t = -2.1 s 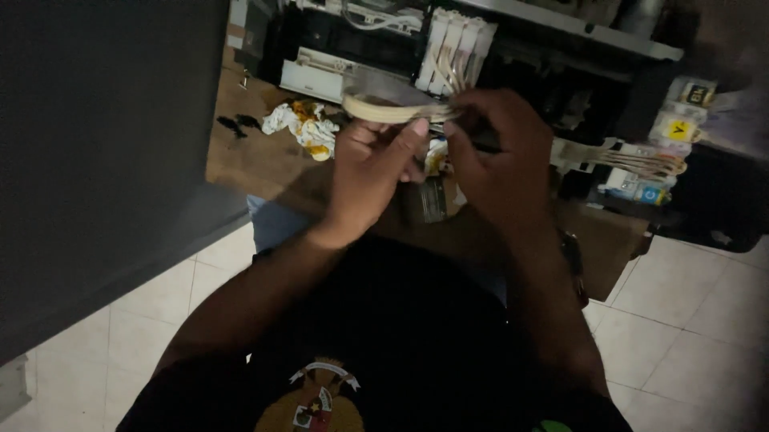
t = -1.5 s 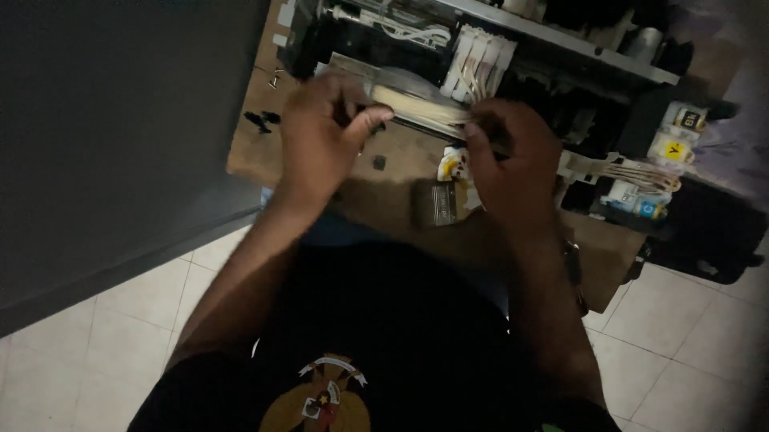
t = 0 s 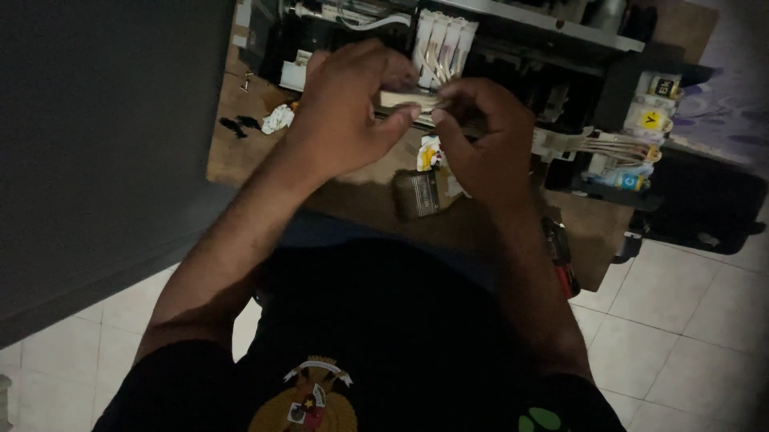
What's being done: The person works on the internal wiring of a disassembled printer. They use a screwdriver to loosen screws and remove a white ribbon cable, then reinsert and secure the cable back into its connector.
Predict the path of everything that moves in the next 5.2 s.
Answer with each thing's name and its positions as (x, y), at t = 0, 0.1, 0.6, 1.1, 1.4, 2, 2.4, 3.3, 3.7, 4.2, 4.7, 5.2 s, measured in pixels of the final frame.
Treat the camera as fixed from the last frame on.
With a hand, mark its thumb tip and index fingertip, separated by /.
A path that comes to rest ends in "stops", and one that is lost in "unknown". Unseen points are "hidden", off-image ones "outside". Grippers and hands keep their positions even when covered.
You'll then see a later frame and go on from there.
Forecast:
white ribbon of ink tubes: (411, 101) (412, 100) (415, 103) (416, 100) (419, 100) (422, 103) (426, 104) (414, 104) (413, 106) (421, 108) (427, 101) (427, 101)
left hand: (414, 113)/(414, 82) (410, 107)/(413, 77) (422, 108)/(417, 80) (422, 108)/(413, 79) (418, 107)/(413, 84) (425, 113)/(430, 63) (430, 109)/(415, 43) (426, 113)/(419, 86) (408, 117)/(420, 97) (415, 120)/(419, 108) (422, 106)/(402, 79) (421, 107)/(404, 91)
right hand: (438, 108)/(440, 98) (438, 108)/(441, 97) (443, 135)/(442, 116) (434, 125)/(437, 121) (435, 126)/(436, 127) (443, 120)/(439, 113) (492, 98)/(499, 93) (427, 120)/(426, 107) (431, 112)/(431, 107) (421, 118)/(431, 110) (432, 108)/(464, 78) (429, 109)/(470, 59)

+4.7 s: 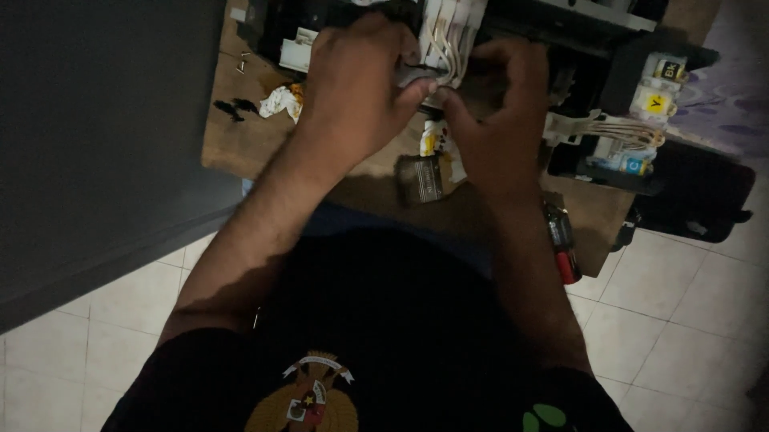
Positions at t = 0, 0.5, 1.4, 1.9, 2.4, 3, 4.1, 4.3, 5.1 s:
left hand: (430, 87)/(411, 58) (429, 87)/(412, 70) (433, 86)/(422, 70) (428, 85)/(426, 81) (426, 85)/(426, 77) (435, 70)/(410, 91) (445, 80)/(432, 47) (437, 83)/(427, 59) (425, 79)/(412, 80)
right hand: (443, 88)/(478, 54) (440, 89)/(485, 35) (441, 89)/(507, 8) (449, 93)/(478, 32) (453, 85)/(481, 25) (455, 87)/(487, 22) (451, 85)/(479, 40) (460, 87)/(477, 35) (444, 93)/(487, 39)

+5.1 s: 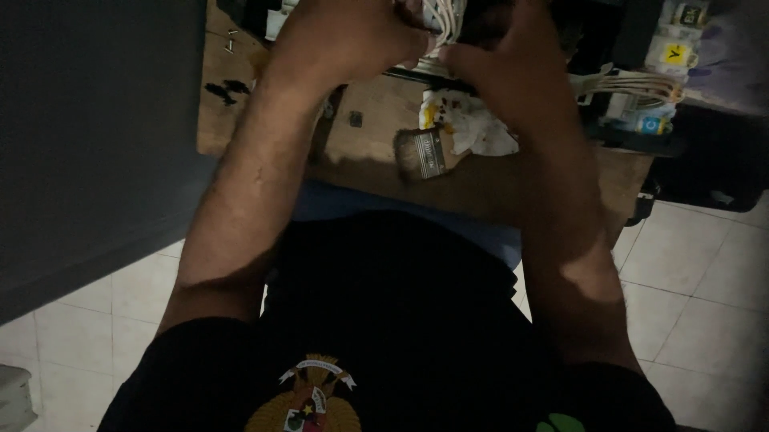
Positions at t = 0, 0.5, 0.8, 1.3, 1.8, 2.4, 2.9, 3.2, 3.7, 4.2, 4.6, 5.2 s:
left hand: (420, 40)/(406, 42) (431, 43)/(416, 29) (419, 46)/(405, 21) (429, 45)/(409, 35) (428, 45)/(416, 30) (426, 48)/(411, 27) (426, 49)/(415, 28) (420, 45)/(411, 30) (421, 50)/(411, 28) (417, 44)/(411, 34) (414, 50)/(408, 42) (416, 45)/(406, 22)
right hand: (441, 55)/outside (431, 50)/outside (434, 48)/outside (433, 53)/outside (431, 52)/outside (434, 46)/outside (437, 53)/outside (439, 53)/outside (438, 54)/outside (454, 49)/outside (443, 47)/(470, 7) (457, 48)/(471, 0)

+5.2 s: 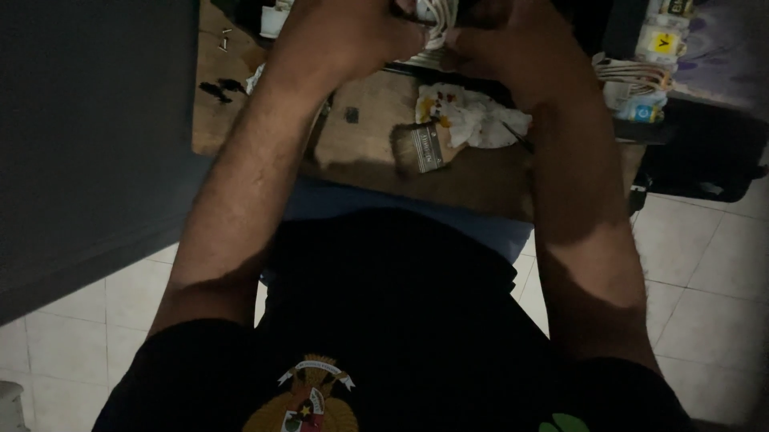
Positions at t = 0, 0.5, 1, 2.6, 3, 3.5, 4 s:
left hand: (412, 37)/(400, 15) (410, 38)/(402, 27) (426, 37)/(408, 30) (409, 34)/(392, 40) (406, 42)/(383, 51) (411, 40)/(388, 40) (406, 50)/(391, 39)
right hand: (452, 39)/outside (444, 42)/outside (434, 40)/outside (435, 35)/(469, 20) (459, 41)/(472, 34) (460, 52)/(473, 41) (453, 40)/(464, 32)

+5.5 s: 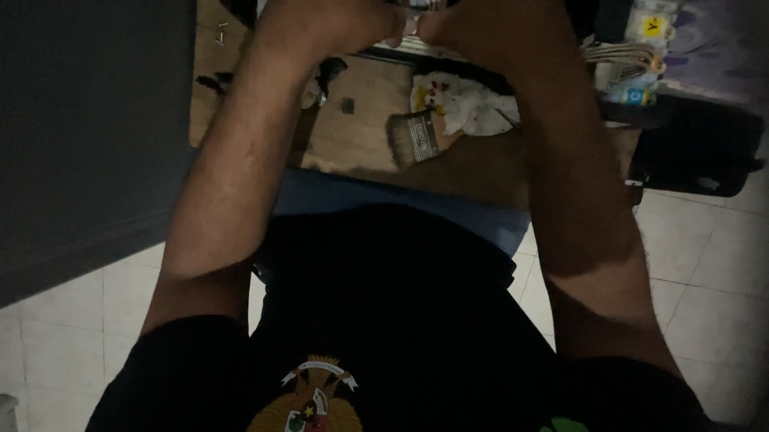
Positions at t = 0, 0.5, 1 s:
white ribbon of ink tubes: (411, 24) (388, 28) (378, 26)

